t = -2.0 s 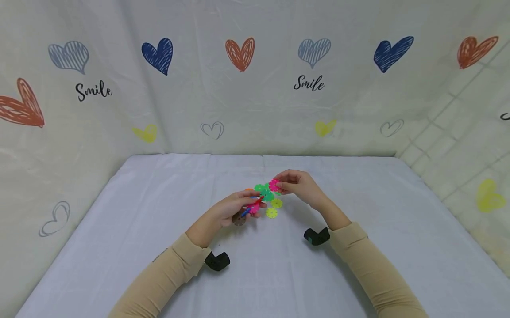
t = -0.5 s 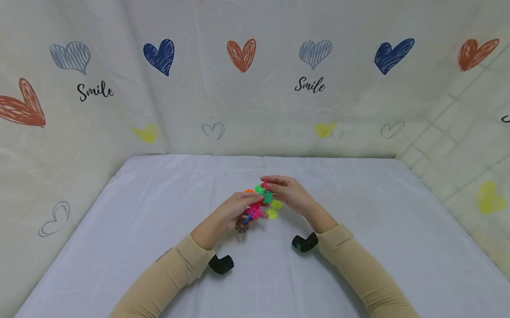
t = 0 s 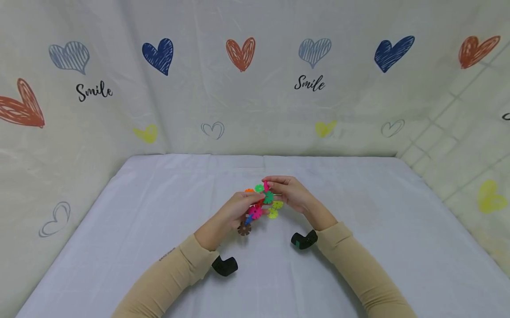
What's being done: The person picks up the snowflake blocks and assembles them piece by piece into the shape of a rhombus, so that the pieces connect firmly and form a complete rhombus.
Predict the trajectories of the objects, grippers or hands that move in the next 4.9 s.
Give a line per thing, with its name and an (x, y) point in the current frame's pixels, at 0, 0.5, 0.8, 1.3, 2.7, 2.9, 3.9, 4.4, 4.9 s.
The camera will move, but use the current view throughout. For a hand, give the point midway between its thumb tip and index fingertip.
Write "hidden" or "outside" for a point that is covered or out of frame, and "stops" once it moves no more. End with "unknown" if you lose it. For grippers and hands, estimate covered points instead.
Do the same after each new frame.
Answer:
multicolored snowflake block chain: (257, 210) (258, 209) (256, 207) (248, 207) (249, 209) (250, 204) (254, 201) (256, 202) (255, 198)
yellow snowflake block: (277, 204) (277, 204) (277, 204) (277, 204) (279, 202) (279, 202) (275, 181) stops
right hand: (272, 184) (273, 183) (274, 182) (281, 192) (286, 201) (286, 200) (282, 176) stops

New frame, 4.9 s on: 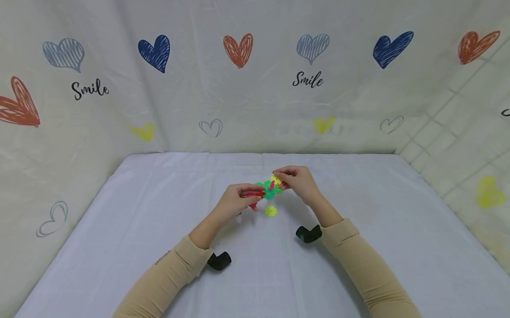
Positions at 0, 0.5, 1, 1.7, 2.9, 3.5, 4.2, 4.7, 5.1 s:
pink snowflake block: (273, 185) (273, 186) (274, 187) (268, 187) (269, 188) (266, 188) stops
right hand: (282, 174) (282, 175) (283, 175) (279, 176) (280, 176) (279, 178) (290, 180) stops

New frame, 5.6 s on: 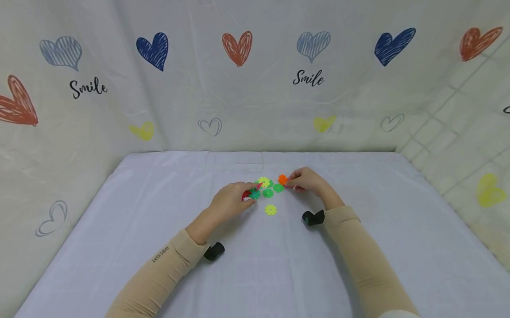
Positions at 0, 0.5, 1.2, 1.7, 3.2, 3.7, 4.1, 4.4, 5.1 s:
right hand: (294, 185) (301, 189) (298, 186) (298, 184) (284, 179) stops

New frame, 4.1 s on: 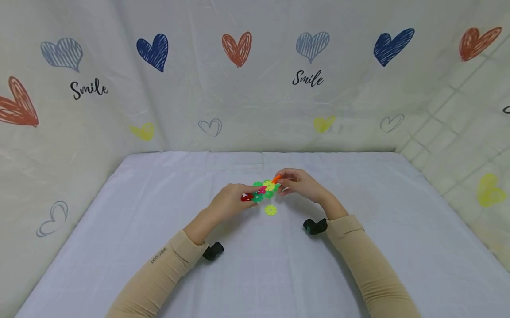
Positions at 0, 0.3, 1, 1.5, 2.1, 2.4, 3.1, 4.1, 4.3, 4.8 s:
orange snowflake block: (277, 178) (277, 178) (276, 178) (273, 177) (270, 176) (272, 174) (266, 177) (261, 180) stops
right hand: (283, 182) (283, 182) (283, 181) (280, 177) (276, 171) (278, 168) (273, 171) (266, 175) stops

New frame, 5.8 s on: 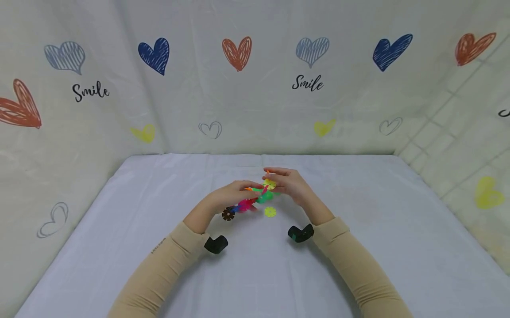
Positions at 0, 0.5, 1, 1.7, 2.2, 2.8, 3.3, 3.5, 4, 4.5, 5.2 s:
multicolored snowflake block chain: (249, 203) (252, 201) (253, 197) (252, 186) (250, 185) (248, 187) (246, 191) (247, 191) (250, 192) (256, 192) (261, 196)
pink snowflake block: (265, 190) (269, 188) (270, 186) (272, 181) (270, 183) (267, 186) (266, 192) (266, 193) (270, 196) (275, 199) (280, 204)
yellow snowflake block: (269, 184) (274, 182) (276, 180) (279, 176) (278, 180) (275, 184) (276, 191) (276, 192) (279, 196) (284, 200) (288, 207)
orange snowflake block: (268, 174) (273, 173) (274, 172) (279, 168) (279, 172) (279, 177) (281, 185) (282, 185) (285, 190) (290, 194) hidden
pink snowflake block: hidden hidden hidden hidden hidden (286, 184) (286, 184) (287, 183) (283, 174) (269, 173) (257, 179)
left hand: (268, 192) (259, 196) (254, 194) (241, 183) (239, 179) (235, 180) (233, 182) (234, 182) (239, 181) (245, 179) (250, 182)
right hand: (273, 172) (278, 172) (280, 170) (285, 166) (287, 166) (297, 181) (295, 185) (296, 185) (293, 172) (280, 173) (267, 181)

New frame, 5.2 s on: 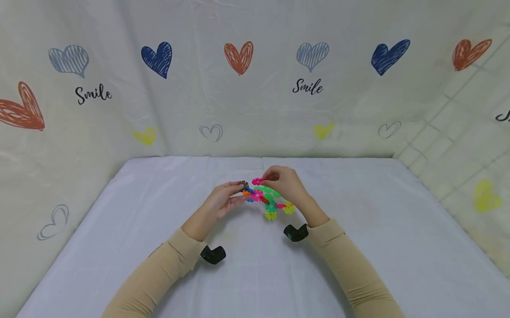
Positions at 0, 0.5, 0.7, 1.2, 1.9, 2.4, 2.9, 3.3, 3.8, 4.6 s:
pink snowflake block: (257, 181) (254, 184) (254, 185) (254, 186) (252, 184) (249, 186) (247, 185) stops
right hand: (268, 183) (265, 186) (264, 186) (263, 188) (261, 186) (259, 187) (273, 182) (284, 184) (286, 192) (287, 193)

